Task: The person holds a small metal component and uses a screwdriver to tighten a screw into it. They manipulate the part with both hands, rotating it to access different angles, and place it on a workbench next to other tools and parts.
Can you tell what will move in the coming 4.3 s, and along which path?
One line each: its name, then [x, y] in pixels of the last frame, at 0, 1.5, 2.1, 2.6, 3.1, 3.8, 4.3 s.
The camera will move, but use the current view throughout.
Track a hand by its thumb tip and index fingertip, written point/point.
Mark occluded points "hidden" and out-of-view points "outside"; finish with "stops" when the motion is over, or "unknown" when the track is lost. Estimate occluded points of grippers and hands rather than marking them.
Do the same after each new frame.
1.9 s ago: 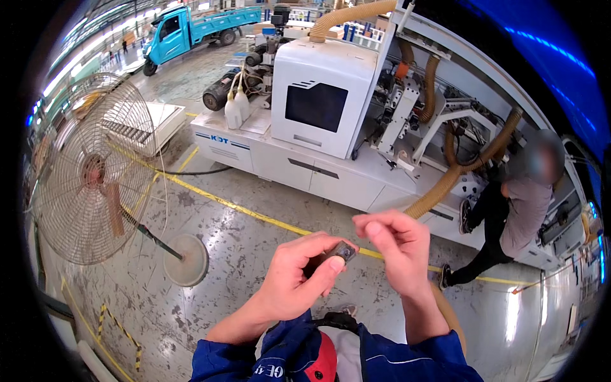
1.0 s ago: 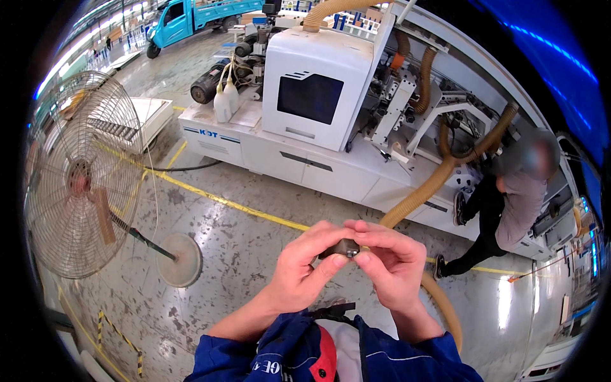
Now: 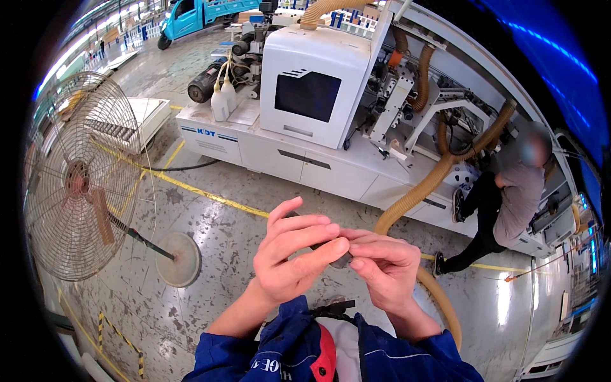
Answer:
small dark metal blade holder: [337, 258] [325, 260] [330, 257] [330, 264] [334, 269] [331, 265] [348, 265]
left hand: [339, 253]/[346, 243] [333, 268]/[343, 252] [326, 254]/[331, 250] [324, 258]/[329, 252] [326, 270]/[330, 265] [322, 266]/[329, 258] [335, 263]/[346, 254]
right hand: [347, 263]/[345, 247] [356, 258]/[350, 251] [347, 264]/[354, 257] [336, 272]/[343, 261] [340, 273]/[351, 269] [337, 268]/[350, 263] [353, 265]/[365, 262]

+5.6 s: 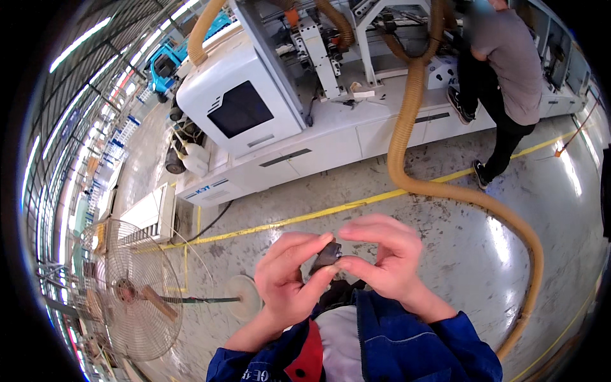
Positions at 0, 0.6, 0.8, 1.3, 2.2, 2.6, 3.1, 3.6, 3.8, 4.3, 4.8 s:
small dark metal blade holder: [326, 257] [358, 248] [357, 262] [354, 266] [365, 248] [364, 248] [365, 251] [365, 253] [353, 252] [350, 253] [346, 257]
left hand: [333, 264]/[328, 235] [358, 260]/[367, 235] [358, 262]/[367, 236] [359, 265]/[369, 243] [360, 254]/[371, 228] [357, 255]/[370, 229] [355, 252]/[370, 234] [354, 251]/[367, 236] [355, 261]/[367, 231] [356, 258]/[366, 234] [358, 261]/[363, 234]
right hand: [339, 257]/[343, 234] [367, 251]/[368, 231] [366, 255]/[369, 235] [363, 264]/[369, 243] [369, 252]/[373, 236] [369, 253]/[371, 236] [369, 254]/[368, 238] [367, 257]/[366, 239] [364, 260]/[370, 243] [363, 263]/[373, 246] [370, 248]/[368, 243]

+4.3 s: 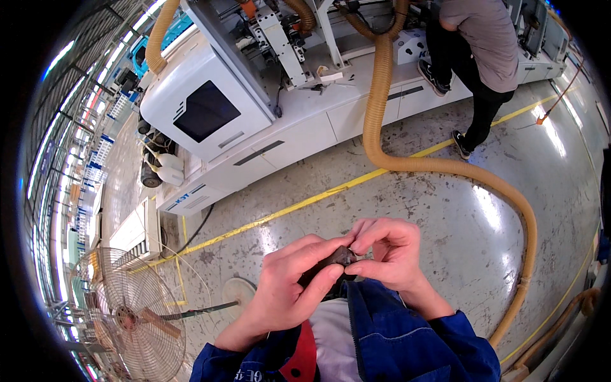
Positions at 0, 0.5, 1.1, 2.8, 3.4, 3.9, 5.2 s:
left hand: [337, 267]/[346, 239] [340, 270]/[342, 240] [336, 265]/[337, 243] [331, 274]/[339, 250] [330, 270]/[338, 261] stops
right hand: [347, 271]/[355, 250] [352, 253]/[350, 247] [357, 254]/[349, 247] [355, 256]/[347, 253] [348, 265]/[341, 261] [352, 267]/[347, 260] [357, 270]/[348, 259]

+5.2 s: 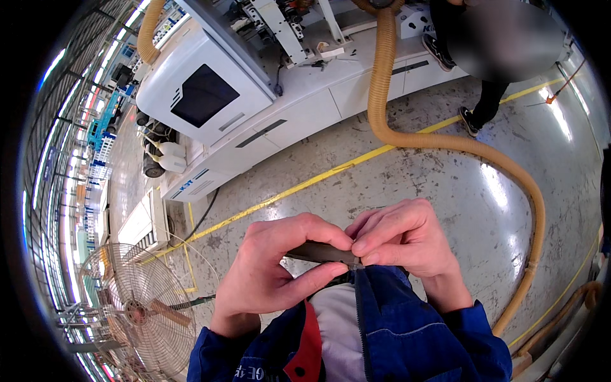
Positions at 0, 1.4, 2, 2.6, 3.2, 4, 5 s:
small dark metal blade holder: [325, 253] [343, 255] [343, 252] [343, 249] [342, 252] [337, 254] [322, 239]
left hand: [342, 271]/[340, 246] [339, 263]/[329, 263] [338, 259]/[332, 257] [341, 257]/[331, 251] [337, 262]/[325, 259] [332, 261]/[325, 259] [340, 251]/[331, 238]
right hand: [364, 261]/[354, 248] [360, 258]/[358, 243] [358, 256]/[356, 239] [359, 255]/[356, 239] [358, 258]/[356, 244] [356, 259]/[351, 244] [354, 234]/[346, 227]

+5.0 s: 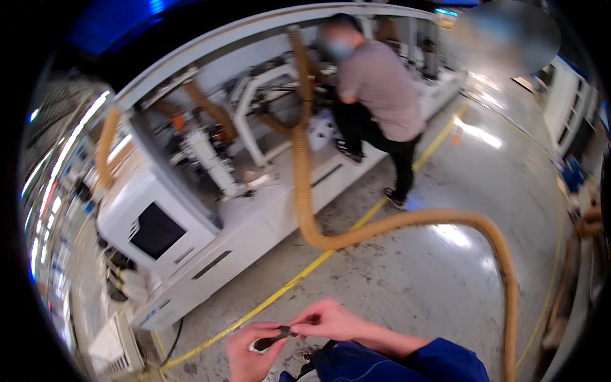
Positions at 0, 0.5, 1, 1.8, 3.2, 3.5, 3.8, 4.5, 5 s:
small dark metal blade holder: [272, 337] [281, 331] [290, 334] [297, 345] [297, 339] [297, 339] [294, 340] [290, 344] [290, 344]
left hand: [287, 342]/[276, 335] [289, 331]/[282, 326] [289, 338]/[285, 326] [298, 349]/[298, 337] [297, 343]/[295, 331] [297, 342]/[295, 332] stops
right hand: [294, 329]/[288, 327] [300, 320]/[296, 318] [301, 338]/[295, 323] [312, 347]/[310, 338] [302, 321]/[303, 329] [304, 320]/[303, 328] [306, 326]/[302, 327] [305, 334]/[305, 332] [306, 335]/[306, 334]

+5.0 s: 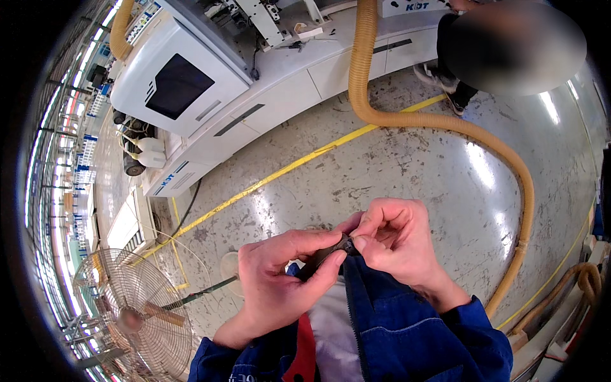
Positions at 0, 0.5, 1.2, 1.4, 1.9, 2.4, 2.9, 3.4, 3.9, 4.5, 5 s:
small dark metal blade holder: [327, 254] [327, 257] [332, 251] [334, 251] [339, 246] [344, 243] [349, 242] [348, 240] [345, 240] [350, 245] [343, 248]
left hand: [339, 256]/[333, 235] [338, 257]/[332, 237] [321, 245]/[331, 233] [321, 246]/[333, 234] [326, 249]/[334, 227] [334, 249]/[339, 227] [338, 246]/[346, 223] [336, 245]/[344, 222] [335, 245]/[343, 223] [339, 249]/[346, 228] [329, 253]/[336, 234]
right hand: [355, 242]/[357, 240] [354, 243]/[356, 244] [349, 244]/[348, 236] [350, 243]/[349, 233] [359, 239]/[352, 229] [363, 236]/[356, 225] [368, 234]/[361, 224] [365, 233]/[360, 223] [363, 236]/[358, 224] [366, 239]/[362, 226] [360, 242]/[353, 229]

